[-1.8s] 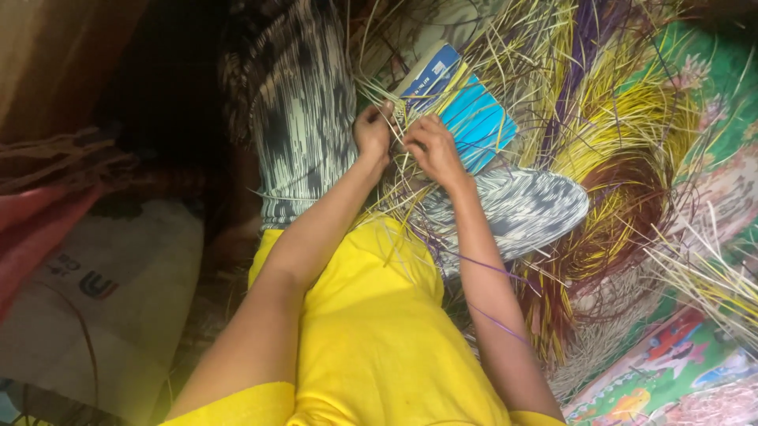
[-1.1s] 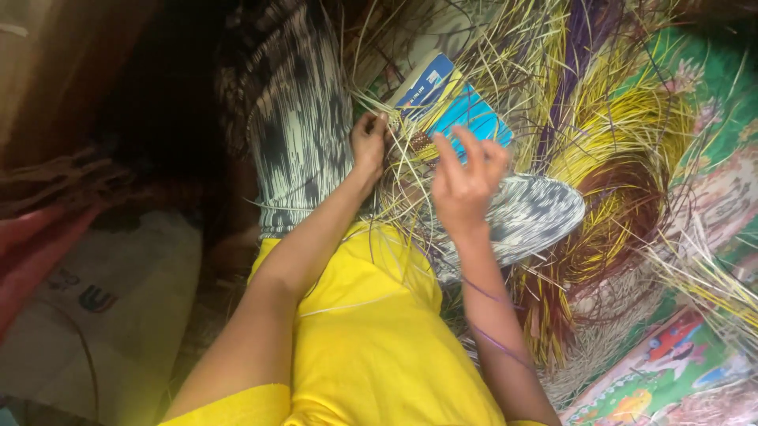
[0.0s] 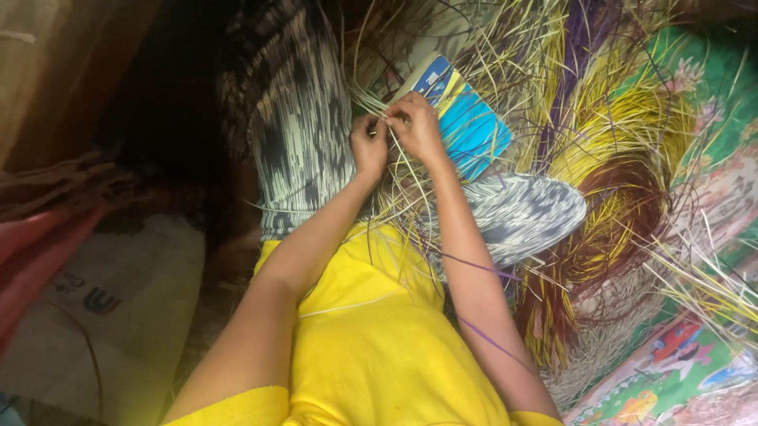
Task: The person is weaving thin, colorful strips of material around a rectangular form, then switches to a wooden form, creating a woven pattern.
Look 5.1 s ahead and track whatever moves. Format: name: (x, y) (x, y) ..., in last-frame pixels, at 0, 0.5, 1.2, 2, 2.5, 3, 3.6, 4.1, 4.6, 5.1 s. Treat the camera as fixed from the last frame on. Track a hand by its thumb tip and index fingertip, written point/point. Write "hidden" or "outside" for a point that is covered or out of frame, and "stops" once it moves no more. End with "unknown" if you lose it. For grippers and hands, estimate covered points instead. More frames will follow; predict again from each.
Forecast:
left hand: (383, 118)/(382, 120) (388, 114)/(381, 115) (382, 113)/(380, 114) (389, 114)/(386, 114) (387, 113)/(383, 115) (386, 115)/(380, 114) (423, 148)/(426, 147) (423, 141)/(423, 129) (462, 110)/(458, 78) (461, 96)/(465, 70)
right hand: (388, 124)/(390, 119) (399, 153)/(400, 151) (439, 165)/(429, 163) (399, 127)/(399, 125) (422, 158)/(422, 160) (480, 219)/(466, 217) (461, 184)/(450, 173) (461, 182)/(469, 176) (473, 102)/(495, 107) (484, 84)/(493, 86)

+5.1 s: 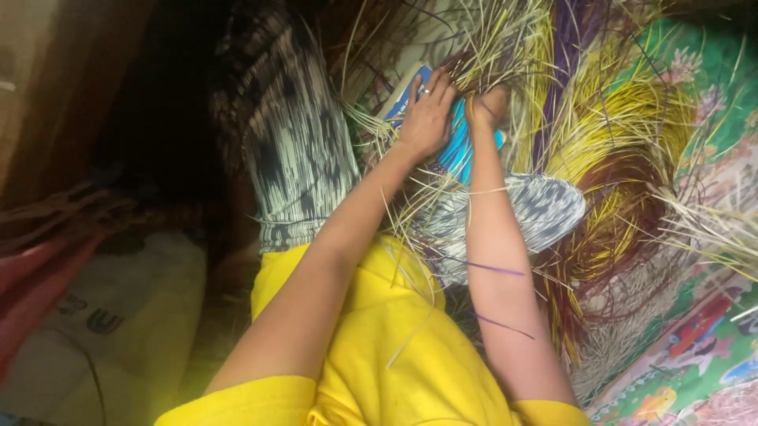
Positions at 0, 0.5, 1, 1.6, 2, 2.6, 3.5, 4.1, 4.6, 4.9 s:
blue and tan cardboard form with woven strips: (441, 123) (435, 130) (438, 140) (436, 145) (437, 149) (436, 151) (434, 149) (427, 153) (430, 148) (427, 147)
left hand: (451, 112)/(453, 87) (462, 115)/(447, 95) (460, 108)/(453, 102) (485, 140)/(482, 129) (492, 114)/(475, 117) (485, 118)/(478, 110) (525, 51)/(483, 30) (458, 136)/(463, 134) (460, 133)/(457, 127) (469, 124)/(461, 127)
right hand: (475, 95)/(483, 97) (479, 98)/(486, 97) (490, 112)/(494, 116) (506, 87)/(501, 81) (500, 128)/(509, 108) (471, 132)/(472, 118) (467, 121)/(469, 127) (470, 130)/(466, 128) (469, 136)/(473, 129) (477, 125)/(483, 110)

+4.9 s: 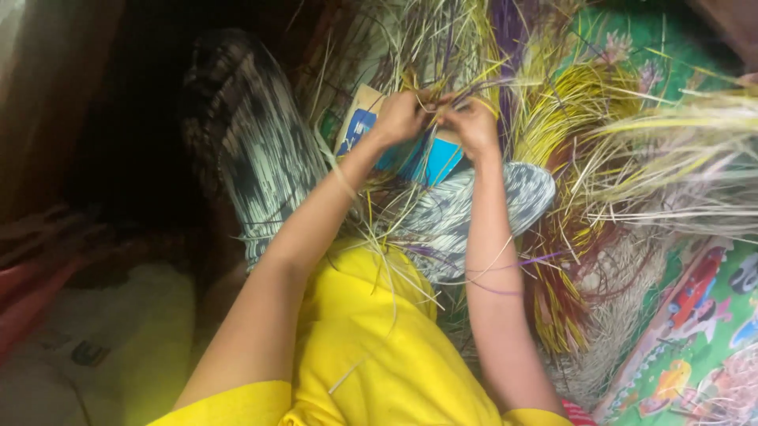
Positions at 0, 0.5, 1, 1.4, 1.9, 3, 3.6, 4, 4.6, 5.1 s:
blue and tan cardboard form with woven strips: (399, 137) (401, 134) (396, 137) (396, 138) (391, 145) (394, 148) (407, 156) (403, 144) stops
left hand: (434, 109)/(428, 114) (431, 114)/(430, 110) (426, 114)/(424, 113) (437, 120)/(425, 115) (418, 129)/(425, 114) (415, 145)/(394, 125) (423, 149)/(412, 144) (418, 138)/(410, 123) (404, 137)/(403, 131) (402, 148)/(404, 142)
right hand: (442, 109)/(445, 94) (437, 94)/(440, 87) (440, 108)/(448, 105) (438, 97)/(442, 104) (421, 129)/(420, 110) (417, 134)/(416, 135) (438, 145)/(429, 139) (444, 140)/(445, 120) (429, 141)/(434, 129) (445, 129)/(441, 121)

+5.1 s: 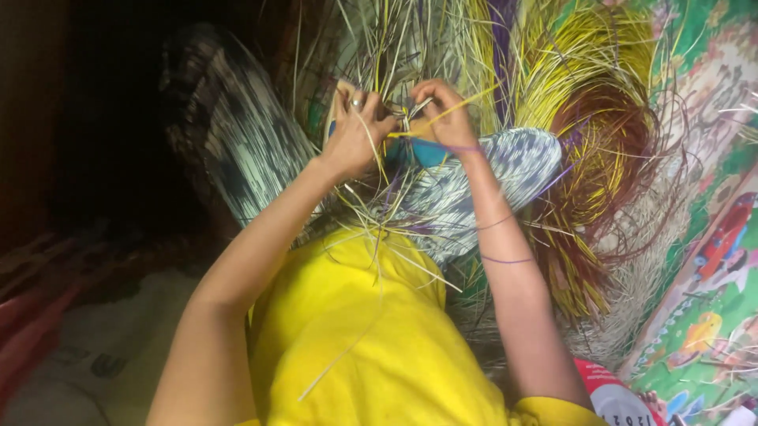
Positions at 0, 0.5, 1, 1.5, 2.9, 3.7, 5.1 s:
blue and tan cardboard form with woven strips: (387, 133) (386, 131) (391, 131) (380, 112) (397, 109) (398, 123) (402, 121)
left hand: (384, 134)/(386, 127) (390, 137)/(389, 130) (384, 130)/(390, 97) (338, 173)/(346, 160) (366, 188)/(368, 149) (383, 184)/(371, 151) (359, 168)/(368, 152)
right hand: (428, 108)/(422, 101) (412, 85)/(418, 80) (428, 76)/(432, 63) (385, 80)/(404, 64) (446, 126)/(444, 119) (386, 188)/(398, 162) (454, 133)/(433, 113)

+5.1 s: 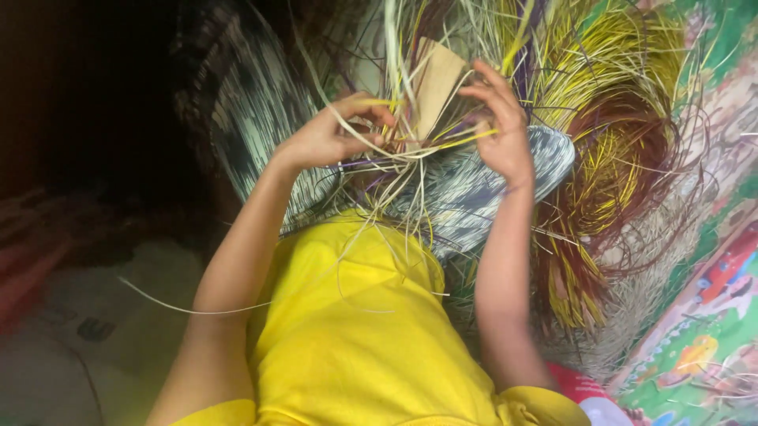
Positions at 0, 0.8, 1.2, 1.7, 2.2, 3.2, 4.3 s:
blue and tan cardboard form with woven strips: (429, 99) (439, 103) (434, 102) (434, 104) (442, 109) (426, 123) (422, 145)
left hand: (380, 143)/(392, 127) (409, 159)/(416, 109) (407, 181)/(416, 99) (415, 160)/(415, 103) (424, 168)/(423, 105) (438, 95)/(417, 55) (444, 179)/(441, 139)
right hand: (479, 118)/(461, 94) (382, 223)/(372, 208) (429, 200)/(424, 178) (407, 202)/(398, 184) (388, 196)/(379, 176) (459, 74)/(441, 74) (401, 75)/(410, 82)

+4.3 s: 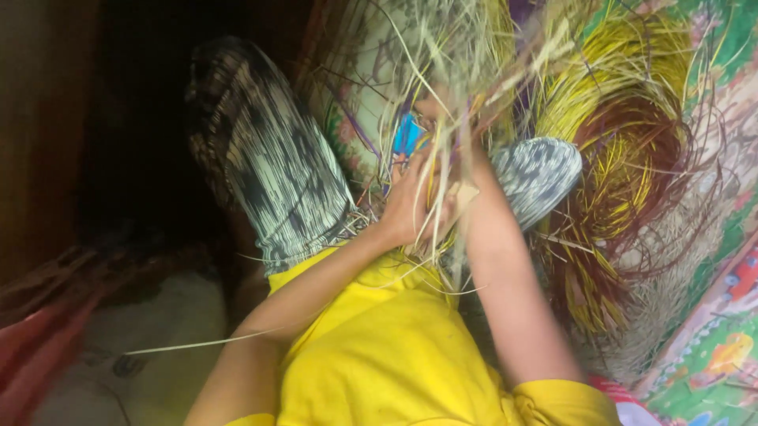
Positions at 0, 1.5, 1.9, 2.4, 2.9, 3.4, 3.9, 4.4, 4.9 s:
blue and tan cardboard form with woven strips: (432, 168) (427, 158) (431, 141) (429, 142) (425, 151) (428, 149) (445, 151) (439, 144) (435, 142)
left hand: (453, 200)/(447, 163) (437, 159)/(438, 134) (430, 103)/(422, 81) (392, 127)/(392, 97) (405, 222)/(409, 186) (424, 219)/(416, 191) (417, 207)/(410, 188) (419, 207)/(419, 198) (418, 203)/(415, 190)
right hand: (406, 105)/(416, 110) (418, 73)/(412, 67) (486, 83)/(485, 68) (445, 197)/(435, 181) (447, 204)/(442, 194) (442, 197)/(445, 193) (478, 206)/(474, 211) (430, 204)/(433, 203) (431, 202)/(423, 199)

